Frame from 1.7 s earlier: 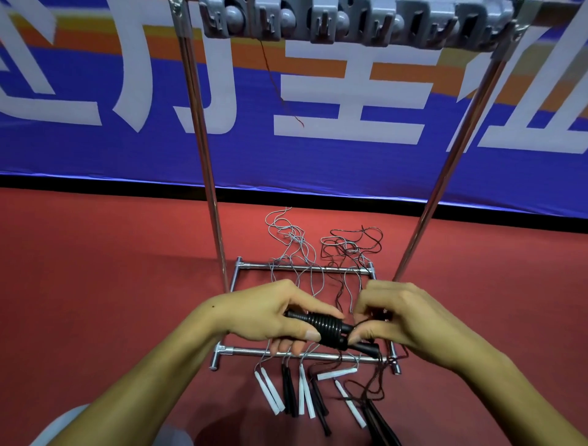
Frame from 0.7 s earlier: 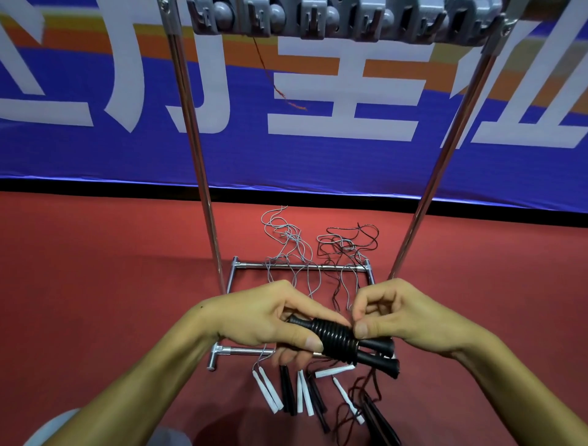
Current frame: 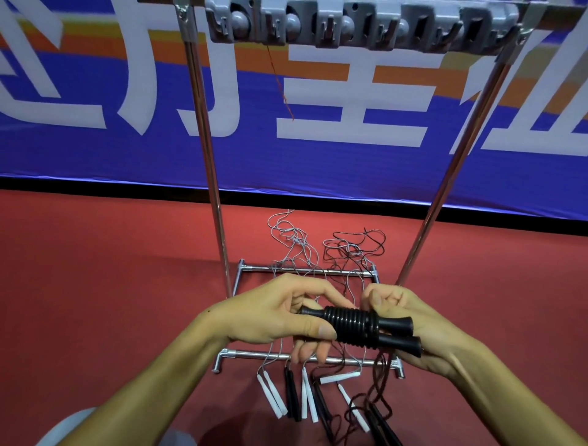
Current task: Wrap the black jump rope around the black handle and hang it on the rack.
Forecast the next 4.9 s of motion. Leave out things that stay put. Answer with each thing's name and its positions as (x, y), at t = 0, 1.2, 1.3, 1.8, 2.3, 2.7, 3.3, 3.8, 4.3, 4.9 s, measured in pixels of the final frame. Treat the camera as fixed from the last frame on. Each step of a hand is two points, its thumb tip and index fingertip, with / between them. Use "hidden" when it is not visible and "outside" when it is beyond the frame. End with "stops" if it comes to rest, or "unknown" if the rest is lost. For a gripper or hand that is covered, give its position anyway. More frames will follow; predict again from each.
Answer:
black jump rope with black handles: (356, 327) (336, 280) (334, 278) (338, 286) (341, 291) (344, 286) (334, 295) (334, 328) (346, 346) (348, 334)
left hand: (331, 328)/(348, 311) (324, 297)/(346, 254) (322, 295)/(344, 253) (325, 299)/(351, 258) (328, 296)/(356, 265) (332, 293)/(356, 257) (320, 299)/(348, 272) (315, 330)/(350, 307) (320, 344)/(347, 330) (319, 336)/(345, 321)
right hand: (368, 300)/(369, 314) (352, 282)/(346, 291) (352, 293)/(349, 285) (361, 292)/(354, 305) (369, 301)/(373, 316) (364, 304)/(374, 319) (370, 315)/(372, 310) (358, 326)/(364, 317) (369, 332)/(369, 334) (361, 312)/(377, 330)

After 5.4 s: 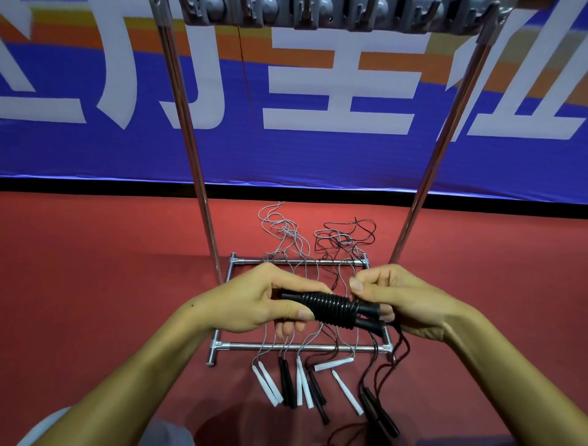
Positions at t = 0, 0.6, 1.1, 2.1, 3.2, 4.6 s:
black jump rope with black handles: (332, 310) (337, 300) (326, 257) (317, 275) (316, 266) (316, 281)
left hand: (309, 312)/(334, 297) (312, 302)/(334, 284) (304, 269)/(316, 244) (310, 293)/(333, 245) (311, 277)/(331, 231) (311, 293)/(333, 249)
right hand: (346, 285)/(366, 302) (348, 270)/(357, 292) (349, 269)/(338, 272) (336, 266)/(336, 290) (348, 280)/(356, 288) (346, 280)/(345, 305)

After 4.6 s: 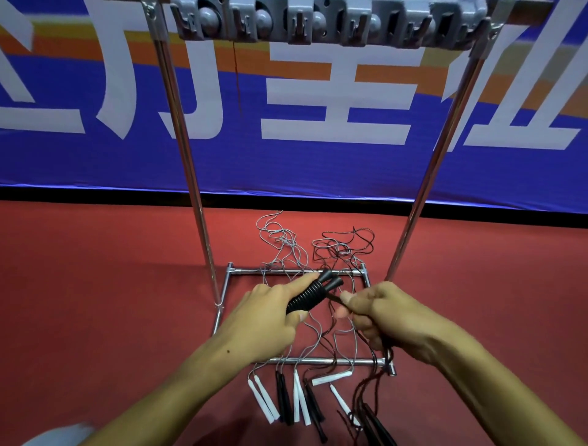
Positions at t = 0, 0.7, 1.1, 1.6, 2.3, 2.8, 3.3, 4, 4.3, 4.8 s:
black jump rope with black handles: (311, 295) (309, 282) (306, 327) (314, 333) (336, 362) (321, 308) (309, 263) (297, 260) (297, 261) (301, 268)
left hand: (305, 308)/(327, 263) (302, 292)/(323, 244) (290, 334)/(333, 304) (303, 344)/(343, 308) (309, 364)/(333, 360) (299, 318)/(327, 292) (291, 280)/(311, 246) (287, 272)/(296, 245) (286, 271)/(294, 249) (290, 277)/(294, 256)
right hand: (341, 294)/(340, 321) (344, 300)/(356, 303) (327, 319)/(342, 314) (340, 317)/(336, 314) (357, 348)/(366, 364) (337, 293)/(347, 302) (330, 249)/(332, 251) (318, 252)/(326, 279) (329, 277)/(333, 280) (342, 268)/(327, 290)

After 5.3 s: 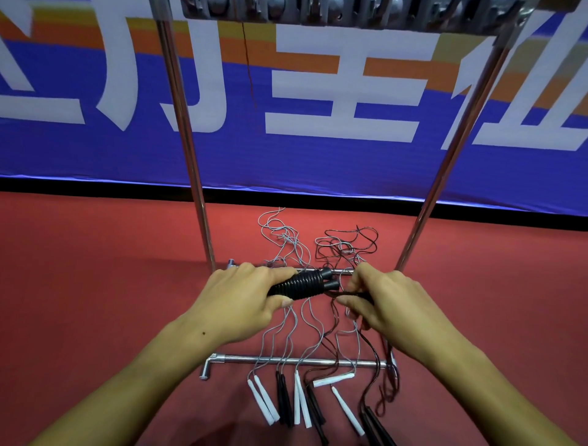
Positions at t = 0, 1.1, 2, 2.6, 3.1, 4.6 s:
black jump rope with black handles: (303, 285) (302, 309) (309, 297) (311, 258) (308, 262) (307, 335)
left hand: (290, 289)/(303, 264) (286, 309)/(301, 294) (287, 309)/(315, 282) (298, 274)/(310, 247) (297, 271)/(304, 253) (294, 339)/(310, 328)
right hand: (339, 297)/(357, 293) (325, 319)/(331, 308) (346, 266)/(344, 277) (337, 253)/(324, 261) (338, 275)/(337, 283) (326, 338)/(333, 321)

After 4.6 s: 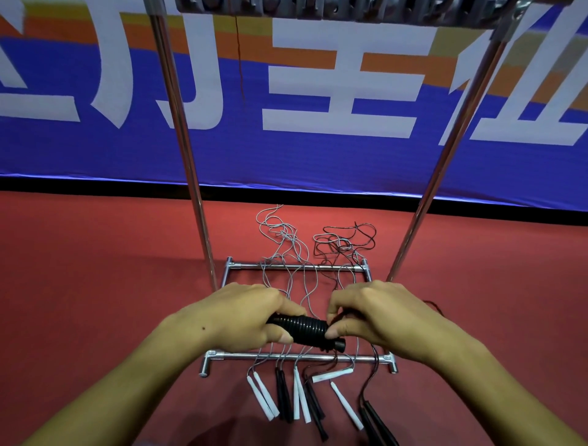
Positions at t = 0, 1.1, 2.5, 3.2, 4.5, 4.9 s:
black jump rope with black handles: (305, 330) (319, 299) (311, 260) (299, 290) (325, 331) (321, 300)
left hand: (292, 334)/(308, 324) (294, 314)/(325, 289) (299, 271)/(301, 255) (289, 296)/(292, 286) (295, 341)/(330, 323) (291, 317)/(325, 291)
right hand: (324, 333)/(331, 316) (341, 255)/(340, 280) (337, 277)/(328, 290) (319, 298)/(332, 297) (342, 295)/(338, 300) (332, 281)/(334, 288)

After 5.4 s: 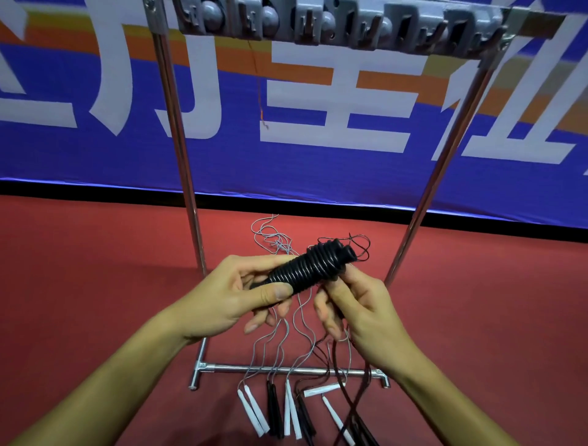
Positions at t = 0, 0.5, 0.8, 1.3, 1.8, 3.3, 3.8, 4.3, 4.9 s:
black jump rope with black handles: (308, 269) (316, 271) (290, 263) (294, 289) (292, 317) (308, 269) (323, 279) (310, 265) (312, 283)
left hand: (287, 289)/(306, 260) (305, 288)/(301, 283) (283, 276)/(280, 272) (284, 294)/(284, 279) (281, 320)/(283, 308) (294, 286)/(306, 266) (308, 293)/(312, 276) (302, 280)/(307, 269) (307, 293)/(303, 280)
right hand: (329, 275)/(316, 289) (321, 274)/(343, 298) (325, 296)/(325, 301) (329, 299)/(331, 328) (319, 328)/(322, 317) (315, 289)/(319, 302) (314, 276)/(348, 308) (314, 279)/(315, 295) (331, 309)/(322, 303)

